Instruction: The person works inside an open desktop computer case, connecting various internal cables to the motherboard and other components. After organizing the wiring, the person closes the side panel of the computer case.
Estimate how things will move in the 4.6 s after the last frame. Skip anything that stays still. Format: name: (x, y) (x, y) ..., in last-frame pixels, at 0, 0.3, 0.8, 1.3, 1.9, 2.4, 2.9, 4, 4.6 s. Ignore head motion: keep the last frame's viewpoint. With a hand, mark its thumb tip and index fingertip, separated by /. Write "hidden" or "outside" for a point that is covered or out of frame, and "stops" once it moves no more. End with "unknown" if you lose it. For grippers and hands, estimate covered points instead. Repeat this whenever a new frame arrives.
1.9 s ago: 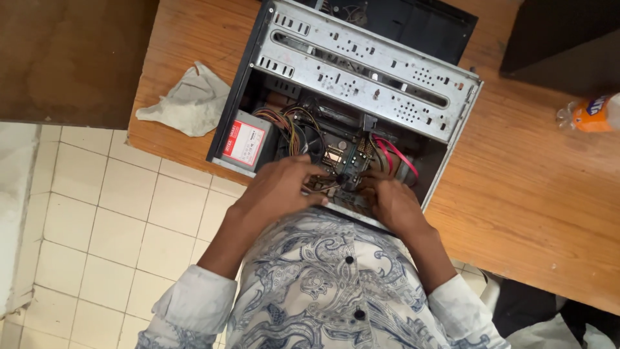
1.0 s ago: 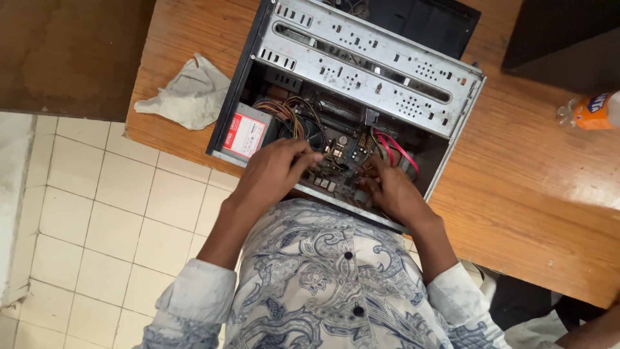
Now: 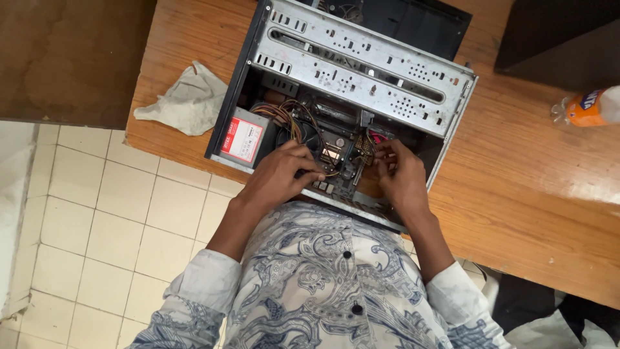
multicolored power cable bundle: (293, 126) (290, 126) (296, 135) (292, 136) (286, 135) (288, 135) (288, 135) (288, 140) (296, 136)
pink SATA cable: (379, 139) (384, 140) (389, 151) stops
left hand: (322, 178)/(323, 174) (323, 182)/(317, 178) (296, 129)/(302, 141) (282, 120)/(293, 130) (265, 113)/(280, 124) (275, 113)/(289, 125) (277, 113)/(291, 126) (283, 142)/(283, 160) (282, 149)/(279, 153)
right hand: (381, 163)/(379, 150) (380, 169)/(379, 164) (361, 184)/(356, 166) (335, 175)/(336, 167) (352, 163)/(354, 152) (353, 171)/(352, 161) (354, 174)/(349, 164) (359, 180)/(355, 171) (335, 168)/(333, 153)

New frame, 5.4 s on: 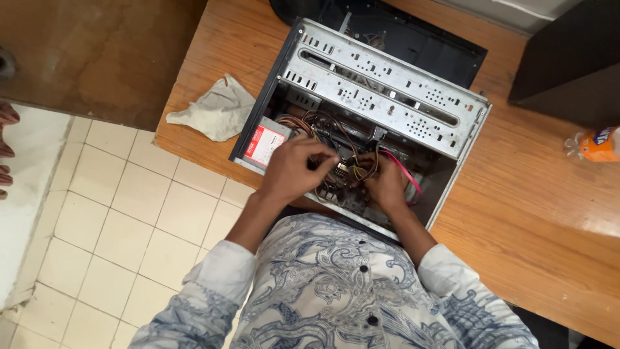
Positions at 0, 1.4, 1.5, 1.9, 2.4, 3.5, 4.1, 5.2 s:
multicolored power cable bundle: (315, 134) (304, 126) (304, 126) (305, 125) (296, 128) stops
left hand: (334, 162)/(330, 157) (354, 143)/(357, 135) (354, 145)/(359, 139) (361, 158)/(362, 144) (352, 128)/(345, 127) (339, 134)/(338, 136) (341, 130)/(343, 132) (353, 139)/(349, 133)
right hand: (355, 172)/(356, 162) (375, 162)/(364, 147) (377, 156)/(362, 149) (362, 157)/(360, 154) (357, 165)/(354, 158) (355, 170)/(352, 166) (355, 170)/(352, 166) (361, 171)/(357, 168)

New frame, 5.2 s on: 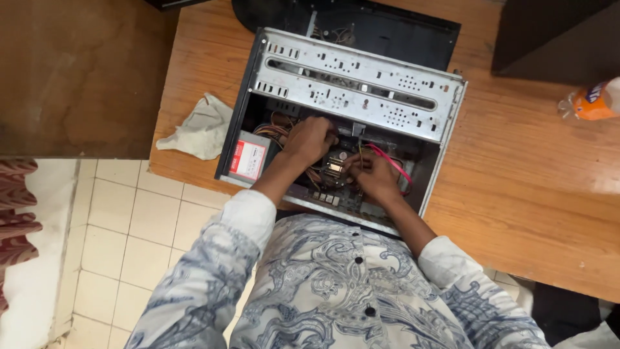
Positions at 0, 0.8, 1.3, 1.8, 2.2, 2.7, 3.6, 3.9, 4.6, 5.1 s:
multicolored power cable bundle: (278, 134) (270, 134) (269, 145) (273, 146) (277, 132) (274, 137) (274, 135) (273, 135) (282, 135) (278, 146)
left hand: (334, 139)/(330, 133) (304, 159)/(303, 152) (239, 138)/(237, 131) (275, 144)/(274, 134) (328, 129)/(334, 120) (324, 134)/(332, 127) (325, 154)/(328, 147) (327, 146)/(327, 137) (306, 169)/(313, 173) (282, 186)/(293, 183)
right hand: (350, 169)/(346, 166) (365, 181)/(365, 173) (364, 177)/(374, 173) (345, 179)/(362, 166) (339, 183)/(349, 160) (340, 175)/(349, 153) (347, 179)/(347, 161) (345, 181)/(345, 161) (363, 157)/(365, 155) (363, 163)/(363, 157)

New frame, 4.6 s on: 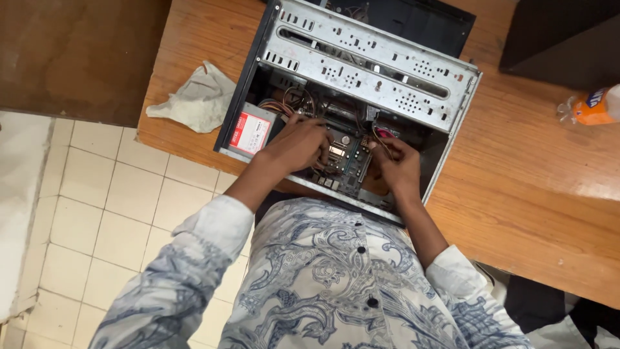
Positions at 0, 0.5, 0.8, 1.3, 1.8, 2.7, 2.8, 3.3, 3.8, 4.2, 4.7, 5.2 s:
multicolored power cable bundle: (293, 114) (290, 125) (306, 127) (329, 123) (332, 122) (313, 123) (305, 120) (318, 130) (329, 125) (336, 130) (332, 127) (311, 112)
left hand: (315, 153)/(321, 157) (293, 167)/(303, 166) (300, 139)/(313, 138) (319, 124)/(328, 112) (322, 119)/(326, 115) (309, 153)/(333, 144) (310, 160)/(331, 150) (288, 154)/(308, 134) (308, 143)/(312, 121) (319, 120)/(322, 119) (319, 127)/(318, 115) (261, 91)/(278, 60)
right hand: (372, 145)/(373, 144) (371, 151)/(370, 146) (369, 153)/(369, 145) (374, 157)/(368, 161) (364, 169)/(364, 163) (379, 159)/(385, 148) (380, 162)/(387, 152) (344, 159)/(343, 144) (347, 130)/(351, 128) (334, 141)/(349, 126) (333, 143)/(349, 126) (311, 121)/(329, 99)

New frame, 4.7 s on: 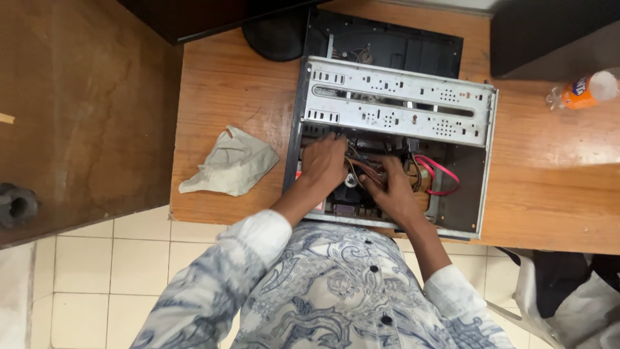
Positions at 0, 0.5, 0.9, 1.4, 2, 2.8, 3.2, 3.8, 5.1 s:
multicolored power cable bundle: (356, 162) (342, 156) (333, 172) (343, 171) (351, 173) (347, 197) (347, 200) (344, 195) (354, 188)
thin connector wires: hidden hidden hidden hidden hidden (386, 196) (389, 189) (392, 179) (384, 173)
left hand: (342, 164)/(339, 153) (294, 146)/(308, 117) (294, 144)/(300, 118) (339, 172)/(341, 164) (349, 176)/(342, 172) (337, 190)/(343, 184) (332, 199)/(335, 193) (328, 194)/(337, 191) (347, 184)/(345, 177)
right hand: (363, 177)/(373, 159) (345, 164)/(355, 140) (345, 187)/(336, 170) (348, 183)/(344, 175) (364, 177)/(356, 168) (387, 197)/(382, 192) (392, 185)/(388, 156) (392, 178)/(396, 173) (391, 175)/(387, 167)

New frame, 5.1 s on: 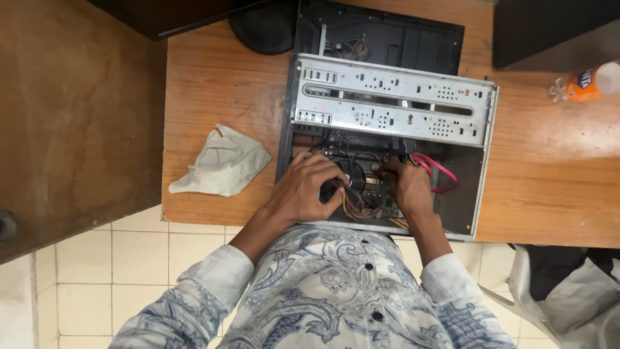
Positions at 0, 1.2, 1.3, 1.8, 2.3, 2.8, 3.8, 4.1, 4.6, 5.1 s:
multicolored power cable bundle: (349, 196) (351, 202) (351, 202) (350, 203) (350, 203) (350, 201) (351, 203) stops
thin connector wires: (382, 172) (401, 176) (401, 176) (405, 172) (406, 173) (407, 171) (409, 189) (425, 188) (425, 186) (420, 174)
right hand: (389, 174)/(385, 165) (407, 186)/(415, 181) (405, 183)/(415, 181) (415, 180)/(432, 174) (412, 180)/(418, 173) (410, 183)/(418, 180) (415, 197)/(414, 189) (443, 187)/(438, 182) (436, 190)/(436, 175) (423, 180)/(426, 164)

